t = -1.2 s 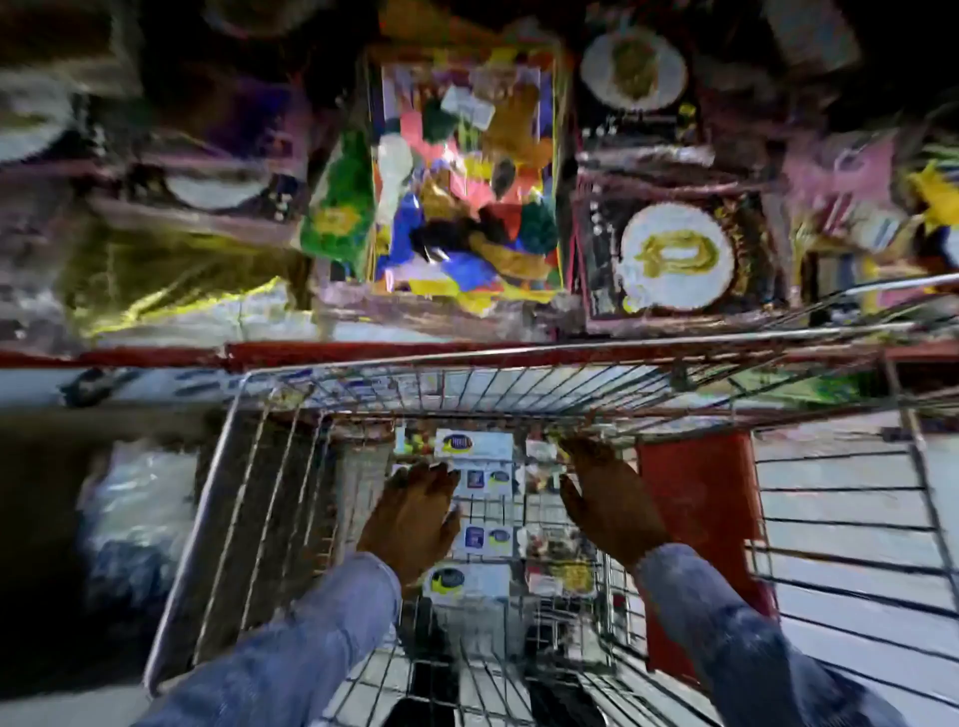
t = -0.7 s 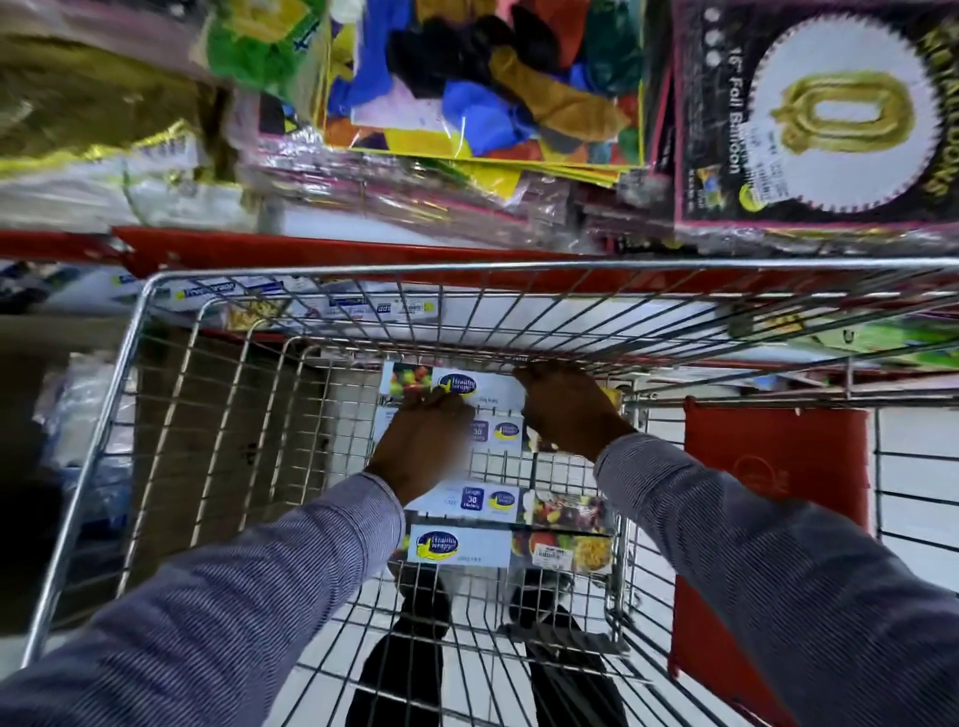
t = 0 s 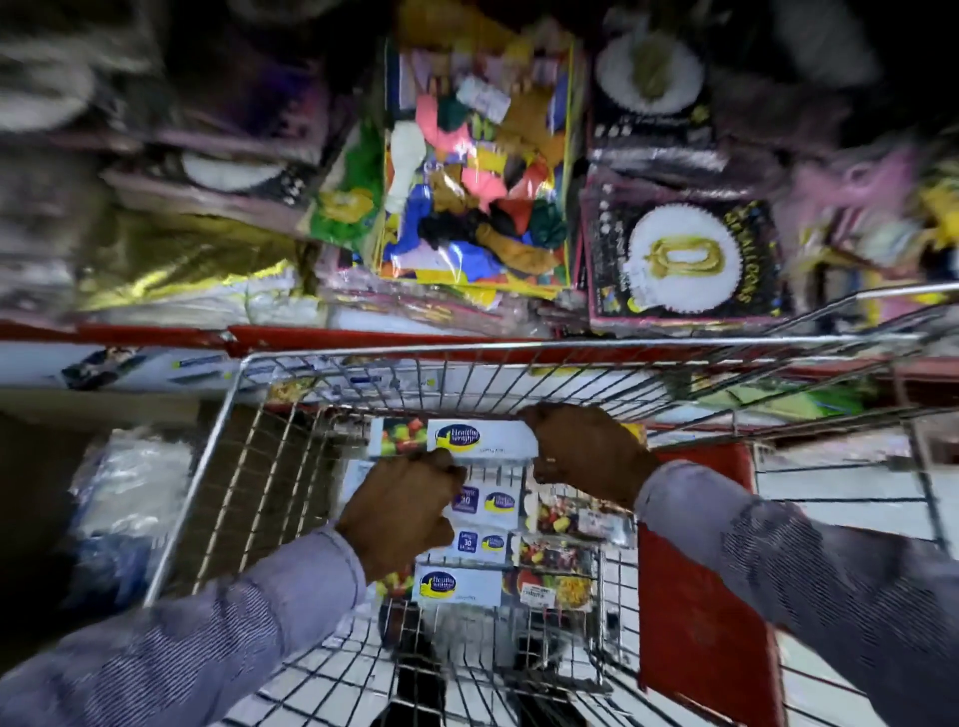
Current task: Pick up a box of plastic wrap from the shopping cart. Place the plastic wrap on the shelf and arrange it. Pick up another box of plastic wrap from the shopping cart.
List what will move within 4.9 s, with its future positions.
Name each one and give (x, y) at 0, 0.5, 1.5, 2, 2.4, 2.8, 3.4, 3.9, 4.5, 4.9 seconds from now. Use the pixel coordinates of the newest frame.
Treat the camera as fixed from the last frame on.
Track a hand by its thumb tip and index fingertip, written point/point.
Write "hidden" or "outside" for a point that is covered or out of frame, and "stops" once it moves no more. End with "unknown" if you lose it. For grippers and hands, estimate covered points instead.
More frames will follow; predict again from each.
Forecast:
light blue plastic wrap box: (506, 439) (588, 79) outside outside outside stops
light blue plastic wrap box: (487, 502) (623, 377) outside outside outside outside outside outside stops
left hand: (439, 532)/(446, 490) (459, 508)/(483, 249) outside outside outside outside outside (594, 23)/outside (441, 541)/(421, 490) (429, 574)/(430, 556)
right hand: (536, 463)/(525, 417) (762, 175)/(748, 27) outside outside outside outside outside outside (549, 524)/(550, 475) (501, 564)/(498, 521)

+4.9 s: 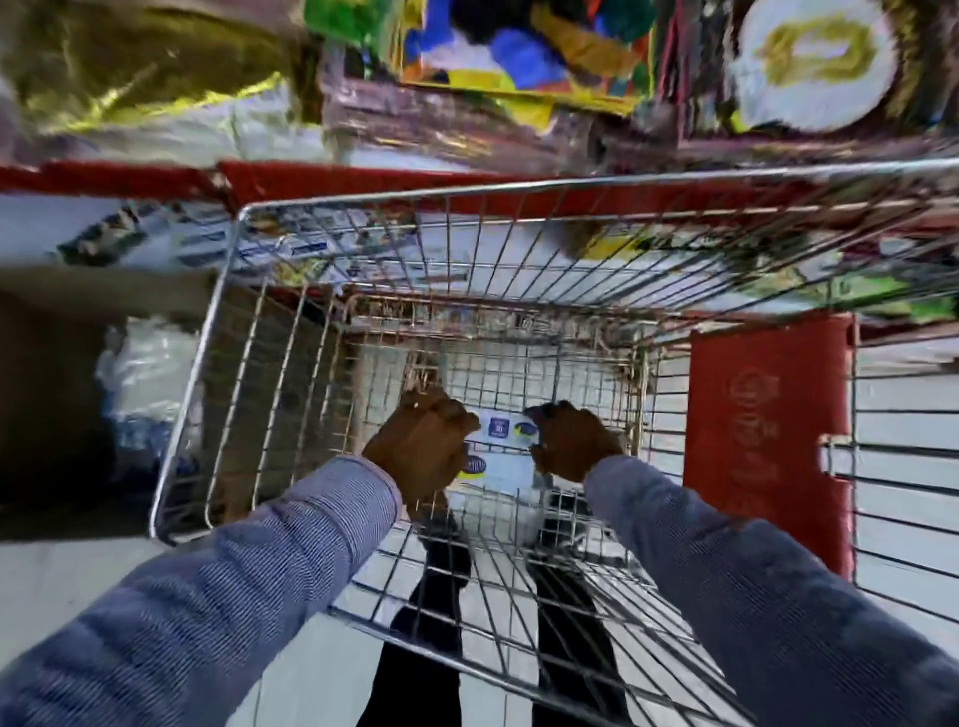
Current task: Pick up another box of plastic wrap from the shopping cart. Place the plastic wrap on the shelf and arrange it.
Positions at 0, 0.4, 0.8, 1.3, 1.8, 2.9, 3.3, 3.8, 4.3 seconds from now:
light blue plastic wrap box: (509, 430) (519, 418) (511, 346) hidden hidden hidden hidden hidden hidden
light blue plastic wrap box: (506, 469) (513, 468) (514, 466) (630, 255) hidden hidden hidden hidden hidden
left hand: (463, 454)/(462, 438) (485, 489)/(479, 468) (487, 468)/(497, 443) (568, 360)/(562, 205) unknown
right hand: (536, 449)/(532, 408) (543, 442)/(535, 406) (537, 378)/(543, 324) unknown

